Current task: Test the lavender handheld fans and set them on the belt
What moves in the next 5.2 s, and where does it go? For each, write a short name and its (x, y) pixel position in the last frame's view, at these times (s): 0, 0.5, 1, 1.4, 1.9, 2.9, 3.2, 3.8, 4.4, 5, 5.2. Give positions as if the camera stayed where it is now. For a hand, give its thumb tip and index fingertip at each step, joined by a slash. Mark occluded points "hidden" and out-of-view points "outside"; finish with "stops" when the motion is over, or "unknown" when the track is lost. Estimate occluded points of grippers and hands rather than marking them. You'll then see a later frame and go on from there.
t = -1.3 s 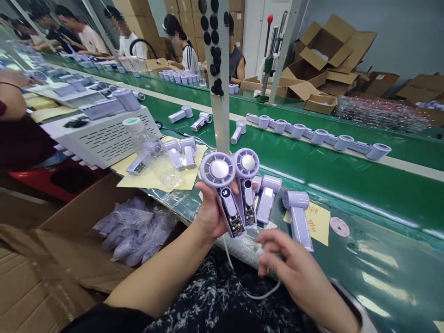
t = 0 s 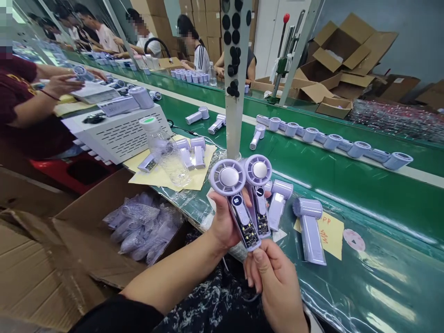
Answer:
lavender handheld fan with exposed circuit board: (236, 201) (226, 198) (232, 205) (245, 197) (246, 201) (243, 204) (236, 202) (166, 208) (259, 206) (277, 226) (273, 202)
lavender handheld fan with exposed circuit board: (259, 193) (253, 190) (257, 195) (269, 194) (273, 195) (262, 201) (256, 197) (190, 197) (283, 196) (347, 240) (350, 237)
white charging cable: (243, 289) (248, 293) (253, 299) (249, 288) (255, 298) (254, 286) (249, 281) (189, 265) (257, 280) (274, 273) (274, 273)
lavender handheld fan: (310, 228) (310, 228) (310, 228) (310, 228) (310, 228) (309, 224) (299, 215) (278, 199) stops
lavender handheld fan: (257, 136) (257, 136) (257, 136) (257, 136) (257, 136) (257, 136) (257, 136) (278, 144) (301, 199) stops
left hand: (212, 193)/(250, 207) (201, 183)/(241, 205) (206, 193)/(245, 206) (228, 186)/(254, 199) (222, 192)/(259, 208) (254, 228)/(249, 209) (247, 226)/(243, 206) (145, 202)/(182, 203) (231, 187)/(268, 206) (284, 222)/(287, 208) (272, 197)/(281, 197)
right hand: (255, 239)/(252, 265) (259, 237)/(254, 260) (264, 241)/(257, 254) (250, 253)/(250, 279) (260, 248)/(254, 269) (309, 225)/(309, 218) (294, 217)/(296, 208) (277, 155)/(279, 157) (269, 253)/(254, 258) (332, 262)/(318, 232) (341, 250)/(330, 230)

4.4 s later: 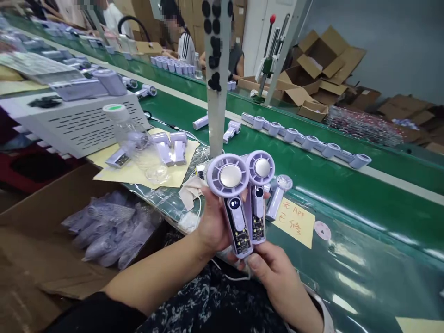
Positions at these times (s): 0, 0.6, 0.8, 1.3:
lavender handheld fan with exposed circuit board: (234, 203) (252, 223) (251, 199) (258, 211)
lavender handheld fan with exposed circuit board: (259, 193) (315, 232) (317, 229) (296, 224)
white charging cable: (232, 277) (250, 268) stops
left hand: (205, 184)/(243, 203) (259, 218)/(263, 204) (249, 194)/(259, 194) (259, 222)/(262, 216)
right hand: (244, 249)/(230, 255) (300, 254)/(291, 227) (309, 242)/(302, 224) (296, 236)/(284, 222)

